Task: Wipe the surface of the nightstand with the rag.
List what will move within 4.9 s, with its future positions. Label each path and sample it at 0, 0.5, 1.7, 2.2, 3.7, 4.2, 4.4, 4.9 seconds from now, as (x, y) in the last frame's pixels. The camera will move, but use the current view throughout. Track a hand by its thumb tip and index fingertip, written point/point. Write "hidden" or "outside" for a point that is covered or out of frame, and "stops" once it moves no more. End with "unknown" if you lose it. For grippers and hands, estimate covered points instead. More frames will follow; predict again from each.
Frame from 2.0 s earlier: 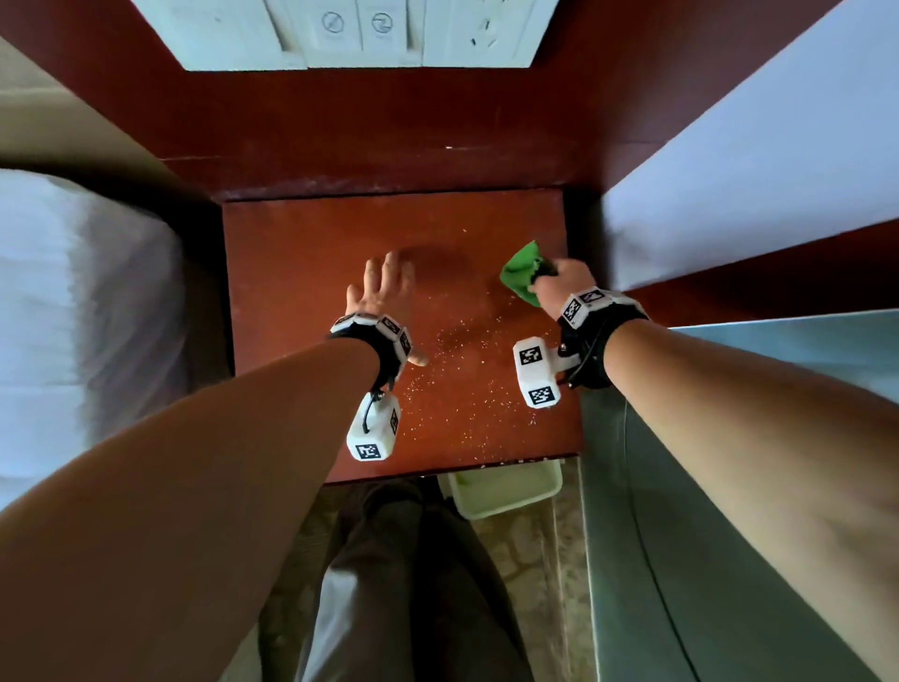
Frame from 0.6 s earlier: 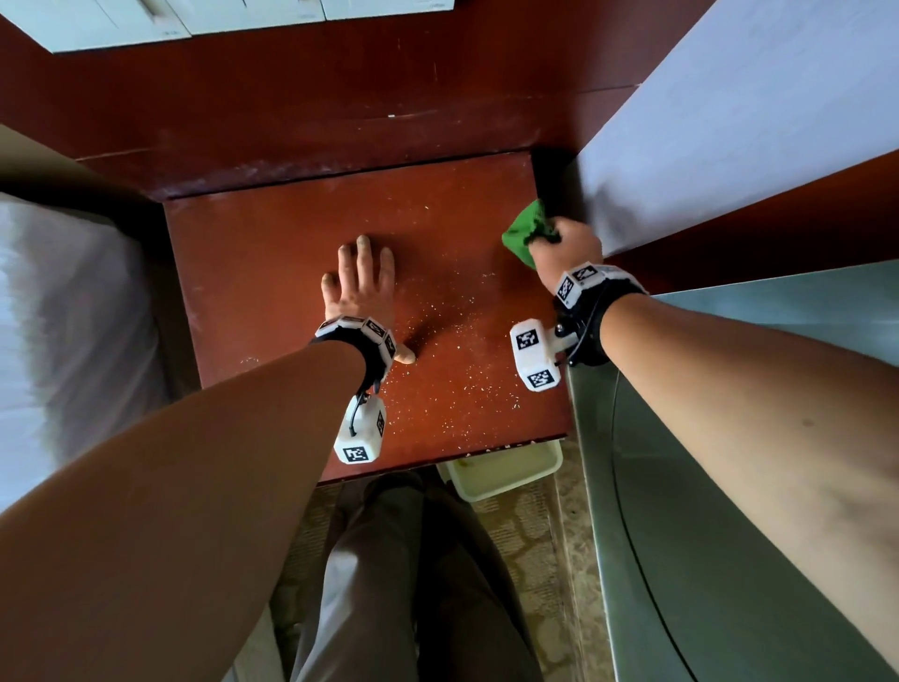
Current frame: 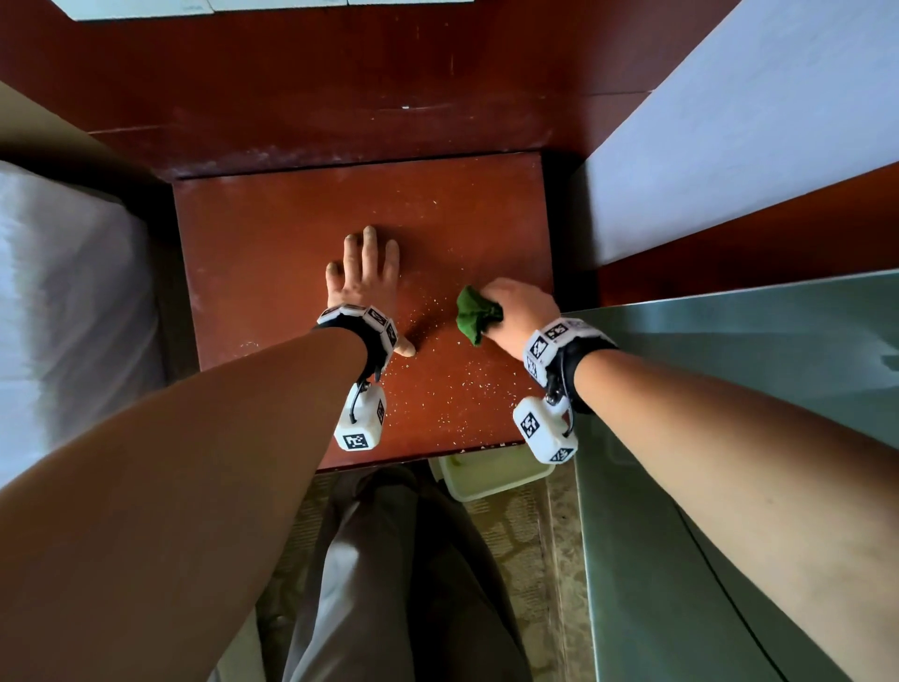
green rag: (475, 314) (513, 218) (473, 246) (436, 244) (407, 314) (426, 226) (387, 247) (380, 328)
left hand: (417, 358)/(386, 239) (417, 358)/(386, 239) (395, 355)/(356, 238) (371, 361)/(334, 243) (366, 361)/(331, 245) (328, 377)/(288, 255) stops
right hand: (473, 316)/(478, 311) (513, 228)/(522, 226) (479, 255)/(480, 257) (447, 257)/(448, 236) (420, 314)/(413, 317) (439, 238)/(441, 226) (409, 259)/(401, 254) (390, 322)/(376, 322)

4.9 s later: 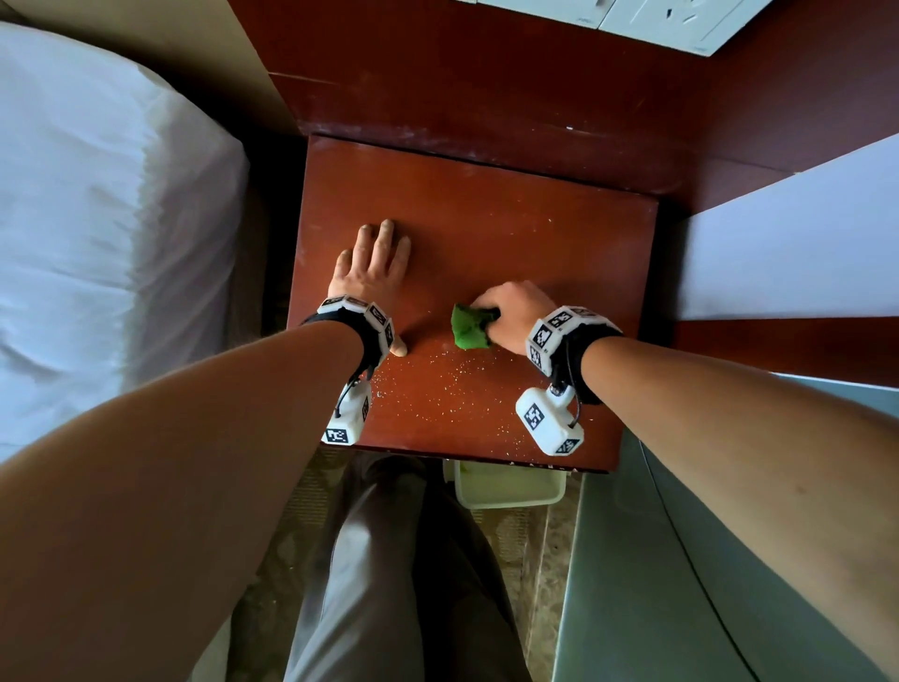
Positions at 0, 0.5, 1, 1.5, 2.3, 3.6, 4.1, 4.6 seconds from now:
green rag: (471, 326) (457, 248) (438, 330) (460, 251) (412, 320) (389, 303) (393, 259) (337, 357)
left hand: (405, 358)/(401, 232) (403, 357)/(399, 233) (405, 357)/(398, 233) (346, 375)/(331, 255) (343, 377)/(331, 255) (346, 376)/(330, 255) (299, 391)/(293, 268) (296, 392)/(295, 266)
right hand: (483, 323)/(467, 319) (469, 263)/(467, 257) (448, 327)/(432, 321) (476, 266)/(476, 255) (424, 324)/(423, 329) (392, 307)/(407, 312) (409, 276)/(409, 270) (349, 357)/(333, 349)

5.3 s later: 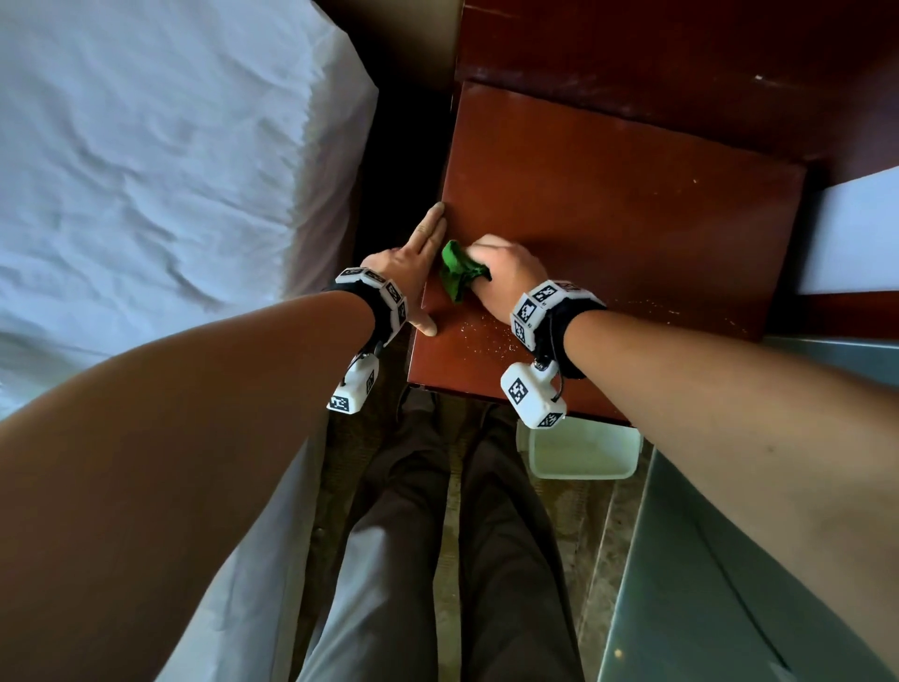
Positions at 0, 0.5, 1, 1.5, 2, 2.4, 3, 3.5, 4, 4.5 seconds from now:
green rag: (459, 269) (473, 337) (632, 260) (796, 295) (771, 280) (738, 362) (774, 299) (719, 366) (733, 301) (697, 355)
left hand: (433, 341)/(445, 215) (433, 343)/(442, 218) (528, 315)/(537, 220) (637, 357)/(663, 245) (632, 369)/(658, 258) stops
right hand: (481, 278)/(463, 271) (474, 333)/(464, 332) (641, 274)/(632, 274) (802, 313)/(791, 296) (794, 299)/(776, 281) (747, 361)/(739, 345) (782, 315)/(772, 302) (717, 373)/(721, 372) (736, 315)/(737, 306) (709, 362)/(695, 356)

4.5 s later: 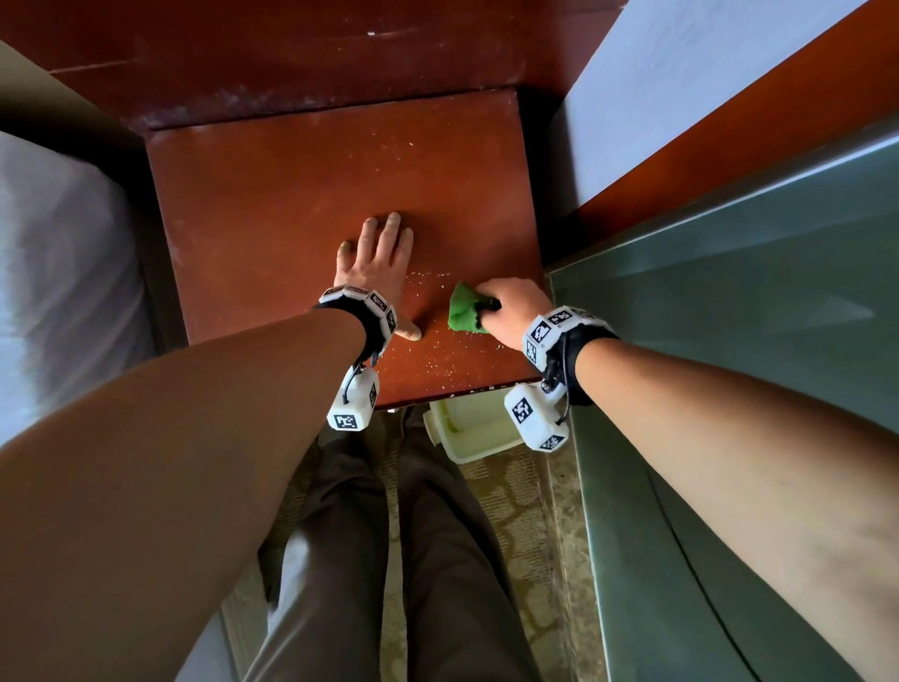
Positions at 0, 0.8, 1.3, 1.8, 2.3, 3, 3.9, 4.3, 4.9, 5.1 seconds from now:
green rag: (468, 308) (463, 245) (439, 324) (445, 231) (411, 320) (415, 230) (402, 239) (361, 316) (379, 254) (373, 247)
left hand: (424, 342)/(404, 227) (370, 355)/(337, 237) (372, 355)/(338, 236) (371, 353)/(339, 236) (371, 353)/(338, 235) (325, 371)/(297, 249) (322, 371)/(295, 249) (321, 372)/(294, 250) (284, 379)/(252, 258) (265, 396)/(239, 271)
right hand: (478, 311)/(470, 309) (475, 256)/(473, 241) (451, 322)/(433, 318) (459, 242)/(458, 228) (419, 317)/(405, 316) (426, 238)/(422, 224) (415, 248)/(411, 240) (379, 314)/(358, 306) (388, 262)/(392, 265) (382, 258)/(383, 248)

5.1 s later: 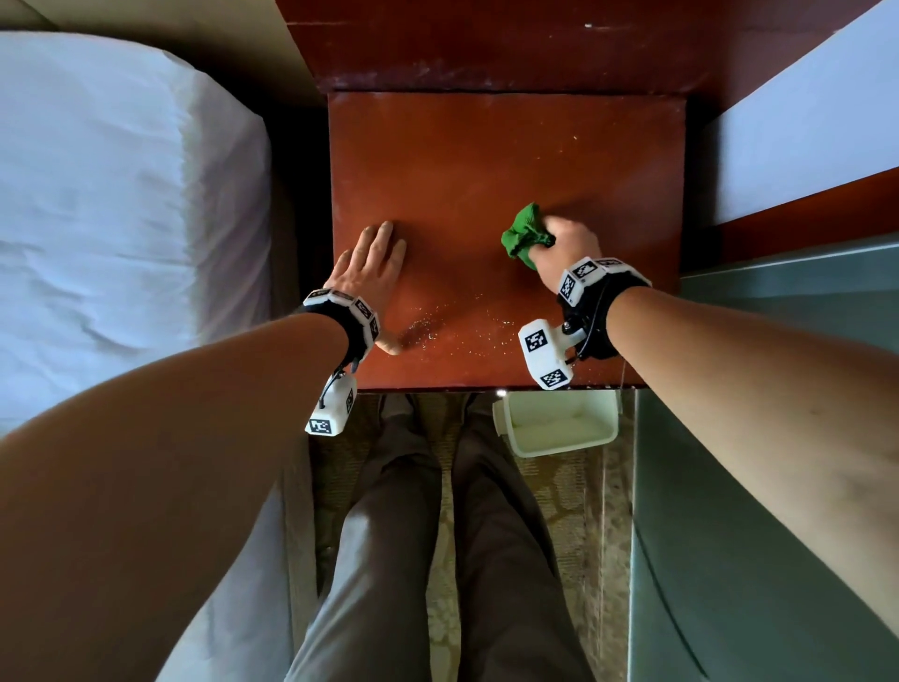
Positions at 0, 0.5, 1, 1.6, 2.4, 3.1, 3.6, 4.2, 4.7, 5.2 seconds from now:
green rag: (527, 233) (478, 331) (469, 245) (455, 303) (437, 343) (386, 345) (433, 345) (414, 382) (449, 337) (457, 304)
left hand: (401, 360)/(396, 238) (394, 359)/(394, 235) (392, 357)/(394, 235) (390, 364)/(379, 243) (364, 380)/(347, 264) (363, 383)/(347, 264) (366, 381)/(352, 265) (366, 381)/(352, 265) (400, 394)/(391, 283) (420, 399)/(409, 282)
right hand: (536, 246)/(533, 236) (488, 325)/(471, 319) (476, 258)/(473, 247) (476, 301)/(456, 299) (450, 336)/(426, 339) (402, 337)/(380, 338) (452, 337)/(424, 339) (425, 368)/(395, 375) (473, 335)/(460, 338) (477, 306)/(469, 307)

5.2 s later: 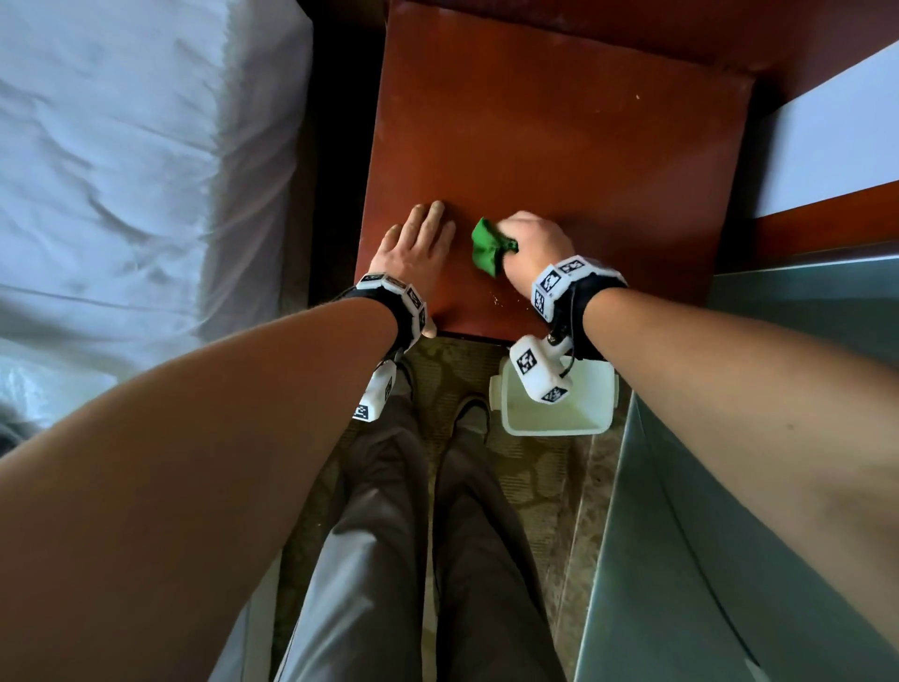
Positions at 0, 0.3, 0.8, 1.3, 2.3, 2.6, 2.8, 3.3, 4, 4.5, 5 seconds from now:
green rag: (490, 246) (517, 311) (551, 220) (543, 303) (583, 334) (622, 258) (641, 231) (586, 302) (570, 342) (662, 279) (633, 311)
left hand: (434, 341)/(443, 216) (433, 340)/(445, 217) (434, 340)/(445, 217) (437, 341)/(446, 218) (480, 348)/(478, 230) (522, 349)/(528, 231) (533, 345)/(541, 225) (529, 346)/(538, 225) (529, 347)/(540, 230) (545, 358)/(565, 238) (555, 356)/(584, 239)
right hand: (511, 251)/(501, 252) (542, 301)/(501, 302) (571, 231)/(562, 231) (562, 299)/(540, 299) (608, 321)/(567, 330) (637, 266)/(630, 265) (660, 245)/(647, 231) (612, 298)/(577, 294) (588, 332)/(554, 335) (680, 288)/(669, 280) (661, 316)/(633, 301)

